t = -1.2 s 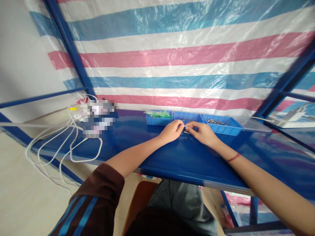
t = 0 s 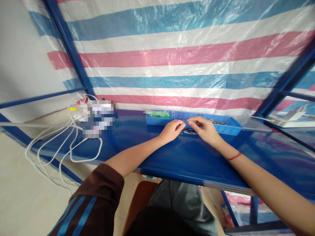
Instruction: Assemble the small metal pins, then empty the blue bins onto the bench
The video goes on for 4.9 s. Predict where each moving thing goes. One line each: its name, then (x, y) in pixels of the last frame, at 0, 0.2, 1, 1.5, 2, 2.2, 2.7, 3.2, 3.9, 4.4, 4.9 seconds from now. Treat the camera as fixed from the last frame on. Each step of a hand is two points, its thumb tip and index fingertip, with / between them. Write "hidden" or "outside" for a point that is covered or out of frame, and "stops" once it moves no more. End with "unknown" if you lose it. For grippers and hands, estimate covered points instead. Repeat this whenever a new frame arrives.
small metal pin: hidden hidden hidden hidden hidden hidden hidden hidden (187, 125) (187, 125) (220, 114)
left hand: (185, 126)/(185, 128) (186, 126)/(185, 125) (178, 133)/(178, 134) (186, 128)/(186, 131) (188, 130)/(188, 131) (187, 127)/(186, 127) (182, 132)/(184, 132) (181, 130)/(180, 132) (186, 127)/(186, 129) (186, 125)/(185, 125) (182, 132)/(184, 132)
right hand: (189, 123)/(186, 123) (192, 121)/(190, 122) (200, 121)/(198, 123) (187, 126)/(186, 126) (189, 127)/(189, 129) (191, 126)/(190, 128) (222, 114)/(226, 112) (193, 127)/(192, 128) (188, 125)/(187, 126) (187, 126)/(186, 130) (221, 117)/(223, 120)

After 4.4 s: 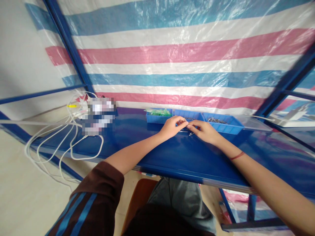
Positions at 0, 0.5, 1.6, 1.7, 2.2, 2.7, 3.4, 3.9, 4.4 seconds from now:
small metal pin: (188, 124) (221, 112) hidden hidden hidden hidden hidden hidden hidden
left hand: (187, 124)/(186, 124) (182, 131)/(184, 131) (188, 121)/(190, 123) (189, 122)/(190, 124) (186, 126)/(187, 120) (178, 130)/(179, 133) (188, 125)/(190, 126) (189, 123)/(187, 121) (195, 140)/(198, 138)
right hand: (188, 125)/(187, 129) (222, 115)/(224, 118) (191, 122)/(190, 121) (192, 121)/(190, 121) (197, 119)/(195, 121) (206, 118)/(205, 118) (188, 123)/(188, 124) (191, 122)/(189, 125) (220, 114)/(223, 117)

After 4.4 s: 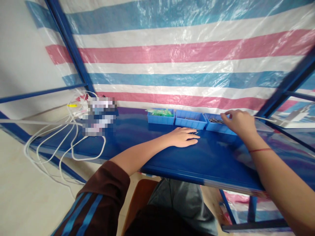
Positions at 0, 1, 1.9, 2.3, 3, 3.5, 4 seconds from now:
small metal pin: hidden (188, 129) (190, 121) (195, 119) hidden hidden hidden
left hand: (197, 141)/(200, 139) (186, 130)/(186, 131) (188, 119)/(189, 119) (191, 126)/(191, 124) (186, 131)/(185, 132) (190, 126)/(189, 126) (190, 122)/(189, 122)
right hand: (222, 115)/(224, 117) (192, 131)/(189, 132) (189, 124)/(189, 124) (200, 116)/(199, 120) (210, 119)/(208, 120) (191, 127)/(190, 128) (189, 126)/(189, 130)

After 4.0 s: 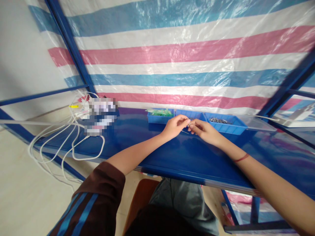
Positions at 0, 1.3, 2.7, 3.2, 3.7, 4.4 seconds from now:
small metal pin: (185, 132) hidden (191, 124) (216, 111) hidden hidden
left hand: (190, 121)/(189, 122) (187, 134)/(186, 135) (190, 127)/(190, 127) (191, 136)/(194, 131) (184, 132)/(188, 134) (188, 129)/(187, 130)
right hand: (189, 126)/(189, 129) (217, 113)/(216, 115) (191, 124)/(191, 125) (219, 115)/(219, 117) (205, 122)/(202, 123) (191, 129)/(188, 131)

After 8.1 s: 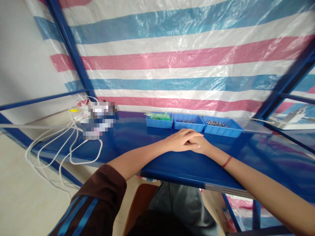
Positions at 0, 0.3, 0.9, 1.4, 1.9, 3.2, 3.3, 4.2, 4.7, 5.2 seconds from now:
small blue plastic bin: (159, 122) (159, 122) (162, 123) (155, 138) (175, 141) (216, 118) (216, 109) (152, 118) (155, 119) (155, 119)
bunch of green plastic packets: (159, 117) (159, 117) (164, 117) (154, 132) (173, 135) (198, 145) (198, 145) (198, 145) (188, 144) (188, 145)
left hand: (199, 148)/(204, 138) (181, 125)/(179, 122) (160, 124)/(157, 120) (156, 143)/(151, 125) (174, 145)/(172, 124) (186, 137)/(177, 128) (187, 131)/(176, 117) (152, 123)/(158, 119) (186, 151)/(187, 132) (181, 139)/(184, 135)

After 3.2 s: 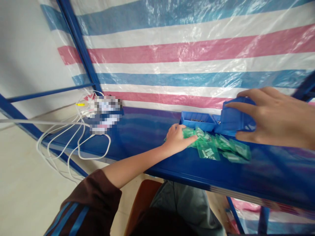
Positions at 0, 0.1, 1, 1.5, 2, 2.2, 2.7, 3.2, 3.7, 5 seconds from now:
small blue plastic bin: (238, 118) (243, 107) (159, 115) (162, 116) stops
bunch of green plastic packets: (209, 145) (209, 145) (209, 145) (199, 145) (200, 145) (204, 148) (201, 147) (202, 147) (202, 146) (206, 146)
left hand: (196, 137)/(186, 127) (199, 131)/(186, 115) (158, 120)/(164, 116) (196, 152)/(197, 131) (190, 138)/(193, 134) (201, 152)/(199, 138) (199, 144)/(203, 132) (206, 168)/(205, 137) (207, 157)/(204, 137) (210, 159)/(212, 147)
right hand: (227, 132)/(226, 107) (236, 124)/(228, 94) (220, 153)/(216, 134) (204, 150)/(201, 131) (209, 139)/(202, 131) (211, 151)/(209, 134) (206, 143)/(201, 136) (202, 153)/(199, 134) (206, 153)/(202, 138) (205, 124)/(202, 121)

